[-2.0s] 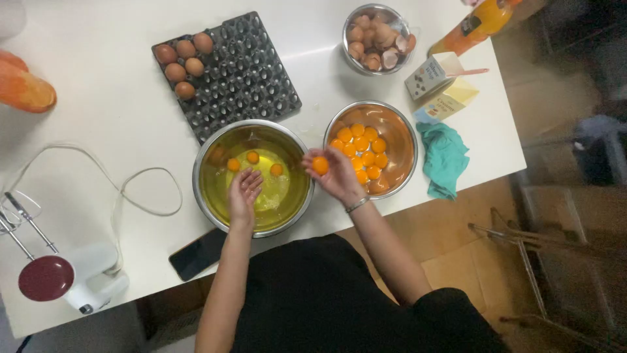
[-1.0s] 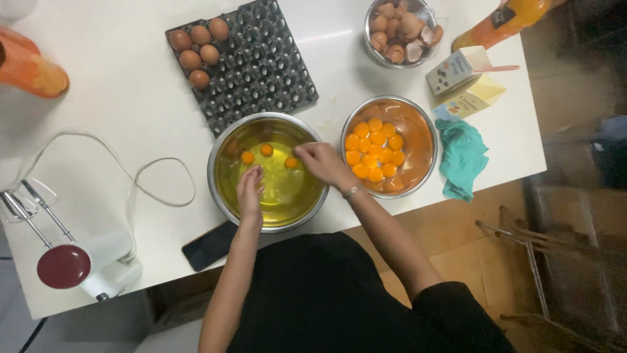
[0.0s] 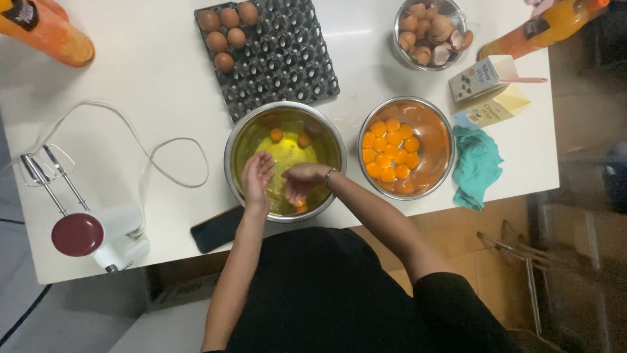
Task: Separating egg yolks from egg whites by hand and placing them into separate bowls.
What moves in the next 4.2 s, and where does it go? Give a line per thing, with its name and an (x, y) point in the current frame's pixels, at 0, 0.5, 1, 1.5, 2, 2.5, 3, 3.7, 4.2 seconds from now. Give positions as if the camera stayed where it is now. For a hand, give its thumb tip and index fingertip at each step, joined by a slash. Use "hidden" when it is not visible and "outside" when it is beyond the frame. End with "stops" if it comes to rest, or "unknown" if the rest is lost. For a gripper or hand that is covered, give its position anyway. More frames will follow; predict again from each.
egg yolk: (300, 203) (291, 193) (281, 190) (279, 187) (277, 155) (277, 155) (274, 152) (269, 150) (267, 151)
left hand: (255, 159)/(263, 152) (256, 159)/(263, 152) (247, 160)/(254, 153) (245, 160)/(254, 152) (261, 156)/(266, 150) (257, 152)/(265, 146) (251, 149)/(261, 142) (245, 152)/(252, 142) (238, 156)/(245, 141)
right hand: (281, 176)/(285, 198) (281, 163)/(286, 173) (273, 175)/(268, 181) (266, 169)/(266, 197) (287, 144)/(271, 160) (288, 132)/(287, 141) (282, 131)/(266, 141) (287, 132)/(263, 137) (272, 134)/(258, 136)

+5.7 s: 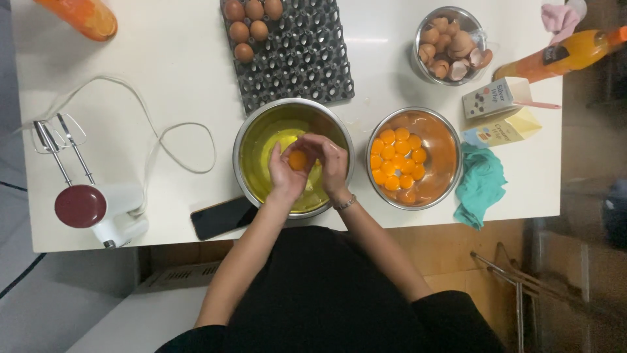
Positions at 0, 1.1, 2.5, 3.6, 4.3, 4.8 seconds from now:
egg yolk: (297, 159) (301, 169) (300, 172) (292, 167) (292, 167) (287, 164)
left hand: (276, 144)/(299, 139) (271, 148)/(294, 133) (282, 150)/(311, 150) (259, 143)/(286, 128) (263, 143)/(293, 135) (265, 142)/(297, 134)
right hand: (328, 141)/(306, 138) (314, 148)/(296, 151) (332, 142)/(309, 140) (315, 147)/(299, 145) (318, 150)/(303, 149) (322, 147)/(307, 150)

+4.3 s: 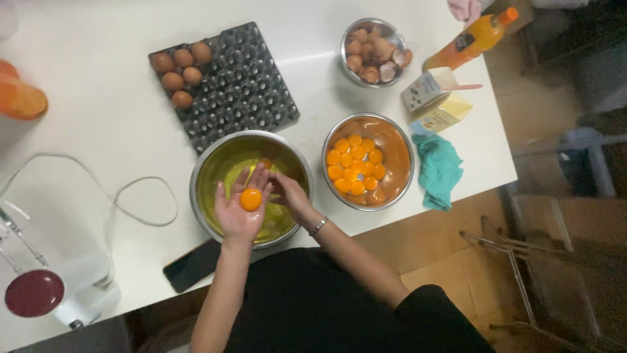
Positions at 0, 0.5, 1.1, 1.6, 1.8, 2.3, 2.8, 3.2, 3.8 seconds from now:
egg yolk: (251, 199) (247, 197) (262, 197) (267, 195) (268, 199) (269, 201) (279, 194) (276, 191) (261, 196)
left hand: (218, 182)/(246, 168) (220, 181)/(251, 165) (225, 183)/(247, 163) (226, 179)/(245, 179) (230, 176)/(240, 193) (228, 174)/(229, 195) (265, 190)/(263, 183) (238, 176)/(258, 172) (242, 177)/(269, 170)
right hand: (277, 175)/(263, 177) (279, 171)/(266, 178) (273, 175)/(253, 183) (277, 174)/(261, 180) (274, 179)/(258, 187) (274, 181)/(259, 192) (283, 174)/(268, 186) (282, 171)/(266, 180) (278, 172)/(258, 175)

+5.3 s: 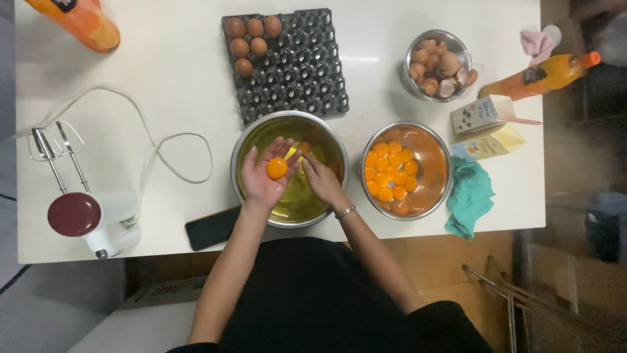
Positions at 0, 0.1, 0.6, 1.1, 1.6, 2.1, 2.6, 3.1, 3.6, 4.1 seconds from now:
egg yolk: (276, 168) (277, 167) (291, 168) (323, 166) (405, 163) hidden hidden hidden hidden hidden
egg yolk: hidden hidden hidden hidden (318, 171) (318, 171) (313, 182) (308, 192) (304, 201) (304, 186)
left hand: (253, 148)/(281, 139) (254, 147)/(282, 137) (272, 152)/(292, 140) (265, 154)/(273, 142) (269, 166)/(280, 161) (268, 169)/(278, 163) (279, 165)/(283, 158) (269, 162)/(276, 156) (257, 161)/(269, 153) (259, 163)/(277, 157)
right hand: (305, 164)/(305, 154) (308, 159)/(306, 154) (311, 151)/(298, 156) (336, 148)/(316, 147) (421, 152)/(406, 148) (433, 150)/(417, 154) (299, 153)/(305, 161) (288, 165)/(301, 177) (283, 181)/(295, 209) (297, 159)/(293, 191)

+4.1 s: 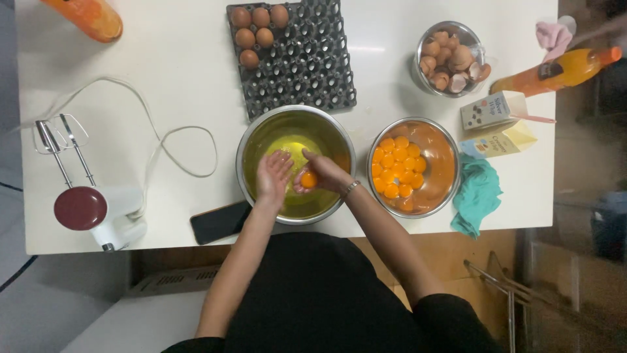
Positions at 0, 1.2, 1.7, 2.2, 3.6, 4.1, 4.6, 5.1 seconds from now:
egg yolk: (309, 179) (288, 158) (302, 164) (315, 167) (283, 163) (288, 158) (291, 165) (313, 167)
left hand: (264, 155)/(281, 150) (268, 135)/(297, 131) (286, 147)/(307, 140) (268, 143)/(298, 136) (262, 140)/(291, 133) (257, 136)/(292, 124) (268, 142)/(299, 129) (255, 140)/(285, 123)
right hand: (302, 152)/(298, 184) (333, 144)/(309, 150) (324, 143)/(305, 148) (325, 145)/(304, 149) (350, 135)/(324, 129) (320, 146)/(301, 145) (318, 147)/(306, 155) (322, 147)/(300, 147)

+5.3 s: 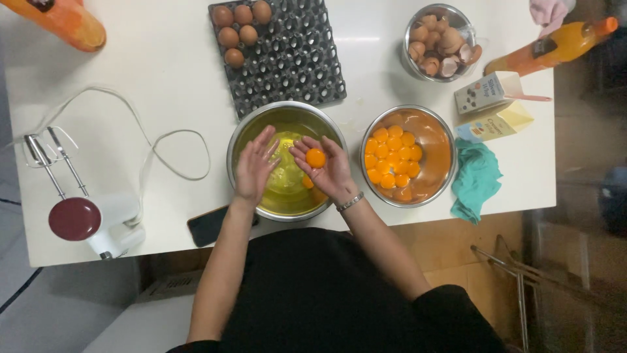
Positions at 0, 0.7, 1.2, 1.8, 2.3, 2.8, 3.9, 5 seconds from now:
egg yolk: (315, 158) (395, 162) hidden hidden hidden hidden hidden hidden
egg yolk: (308, 181) (308, 181) (308, 181) (307, 187) (306, 191) (296, 184) (277, 167) (274, 167)
left hand: (254, 143)/(270, 129) (285, 160)/(279, 148) (286, 162)/(280, 150) (272, 156)/(274, 147) (266, 155)/(270, 147) (264, 155)/(278, 155) (259, 150)/(280, 147) (255, 150)/(280, 144)
right hand: (326, 137)/(304, 139) (407, 141)/(391, 154) (422, 150)/(407, 158) (292, 165)/(298, 169) (280, 184)/(298, 196) (285, 158)/(284, 186) (315, 149)/(300, 150) (303, 162)/(292, 162)

